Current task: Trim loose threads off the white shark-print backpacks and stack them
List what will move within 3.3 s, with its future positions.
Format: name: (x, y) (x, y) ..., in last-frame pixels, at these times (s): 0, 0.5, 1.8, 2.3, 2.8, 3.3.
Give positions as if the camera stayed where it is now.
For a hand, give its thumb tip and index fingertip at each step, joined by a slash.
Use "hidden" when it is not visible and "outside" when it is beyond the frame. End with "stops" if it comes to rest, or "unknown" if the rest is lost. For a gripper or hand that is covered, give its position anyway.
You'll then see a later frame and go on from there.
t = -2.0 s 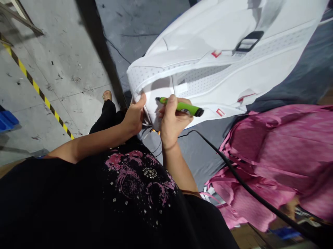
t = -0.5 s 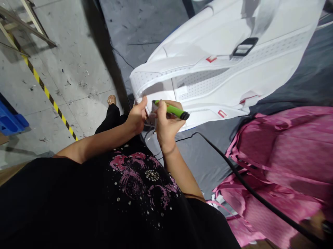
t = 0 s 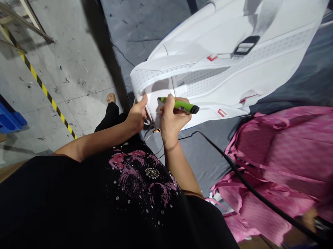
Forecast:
white shark-print backpack: (224, 59) (223, 61) (225, 66) (225, 70) (197, 81) (197, 81)
green lighter: (180, 105) (183, 136) (125, 68) (124, 69) (157, 143) (187, 209)
orange air blow gun: (157, 130) (157, 130) (197, 162) (158, 149) (149, 160) (185, 194)
left hand: (146, 94)/(156, 92) (138, 98)/(137, 92) (139, 71)/(137, 61) (137, 73)/(136, 62) unknown
right hand: (169, 96)/(166, 102) (174, 131)/(182, 122) (181, 154)/(184, 151) (151, 150)/(152, 149) (145, 158)/(150, 150) (171, 198)/(186, 194)

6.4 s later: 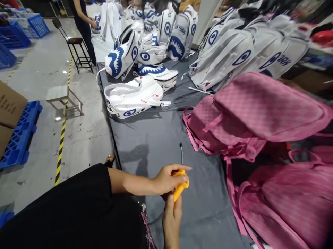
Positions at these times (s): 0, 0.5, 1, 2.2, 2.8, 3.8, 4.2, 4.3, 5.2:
white shark-print backpack: (135, 97) (135, 97) (136, 94) (142, 94) (142, 95) (143, 95) (141, 93) (141, 91) (143, 95)
orange air blow gun: (180, 183) (128, 108) (129, 94) (137, 84) (148, 82) (132, 78) (141, 89) (148, 88) (122, 116)
left hand: (191, 180)/(192, 171) (116, 96)/(118, 89) (114, 81)/(117, 85) (119, 85)/(120, 90) (120, 85)/(120, 90) (120, 86)/(120, 90) (124, 81)/(122, 86) (123, 81)/(122, 86) (127, 85)/(130, 91)
right hand: (174, 195)/(175, 183) (124, 106)/(125, 111) (126, 92)/(127, 103) (134, 84)/(132, 89) (143, 82)/(143, 88) (127, 78)/(127, 84) (145, 83)/(147, 90) (143, 88)/(145, 95) (118, 115)/(121, 119)

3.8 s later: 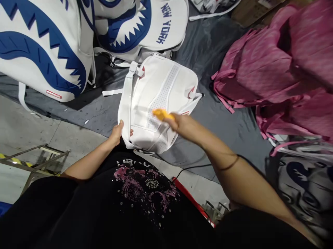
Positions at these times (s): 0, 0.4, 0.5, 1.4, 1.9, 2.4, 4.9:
white shark-print backpack: (158, 102) (156, 104) (154, 102) (156, 102) (158, 100) (159, 102) (185, 133)
orange air blow gun: (162, 115) (197, 123) (218, 121) (170, 155) (175, 144) (180, 155) hidden
left hand: (120, 122)/(127, 127) (129, 117)/(129, 122) (129, 118)/(128, 122) (136, 116)/(146, 119) (138, 117)/(147, 120) (140, 116)/(149, 119) (231, 173)/(216, 167)
right hand: (158, 123)/(162, 130) (208, 115)/(211, 121) (214, 129)/(215, 132) (170, 161)/(171, 159) (174, 150)/(176, 150) (181, 160)/(180, 159) unknown

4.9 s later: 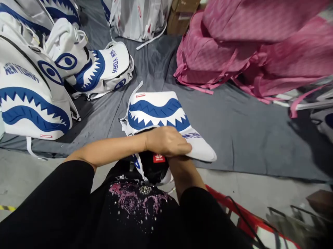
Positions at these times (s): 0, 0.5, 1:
white shark-print backpack: (159, 128) (147, 115) (147, 115)
orange air blow gun: hidden (184, 141) (176, 161)
left hand: (186, 145)/(182, 146) (165, 112)/(162, 116) (164, 113)/(162, 117)

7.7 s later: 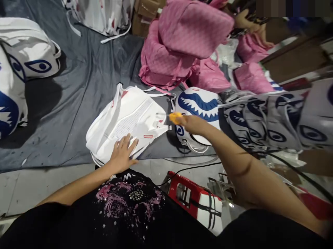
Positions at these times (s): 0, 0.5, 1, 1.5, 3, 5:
orange air blow gun: (176, 118) (191, 137) (164, 167) (144, 167) (133, 184) (141, 151)
white shark-print backpack: (126, 126) (135, 125) (136, 123) (140, 120) (137, 121) (122, 121)
left hand: (134, 157)/(135, 139) (136, 134)/(136, 129) (106, 127)/(106, 128) (111, 123)/(120, 131) (127, 150)/(140, 142) (134, 123)/(134, 119)
right hand: (176, 117)/(178, 124) (193, 136)/(193, 145) (168, 169)/(167, 173) (142, 171)/(144, 173) (133, 190)/(129, 189) (143, 146)/(149, 148)

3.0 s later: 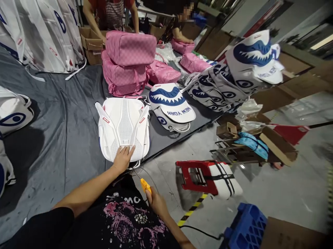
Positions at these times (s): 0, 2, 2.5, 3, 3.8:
orange air blow gun: (146, 186) (139, 152) (135, 147) (132, 142) (155, 146)
white shark-print backpack: (124, 129) (110, 134) (109, 132) (116, 131) (110, 130)
left hand: (127, 158)/(135, 146) (121, 130)/(120, 128) (108, 129)/(107, 135) (115, 133)/(116, 135) (115, 130)/(115, 132)
right hand: (147, 191)/(144, 193) (139, 147)/(144, 147) unknown

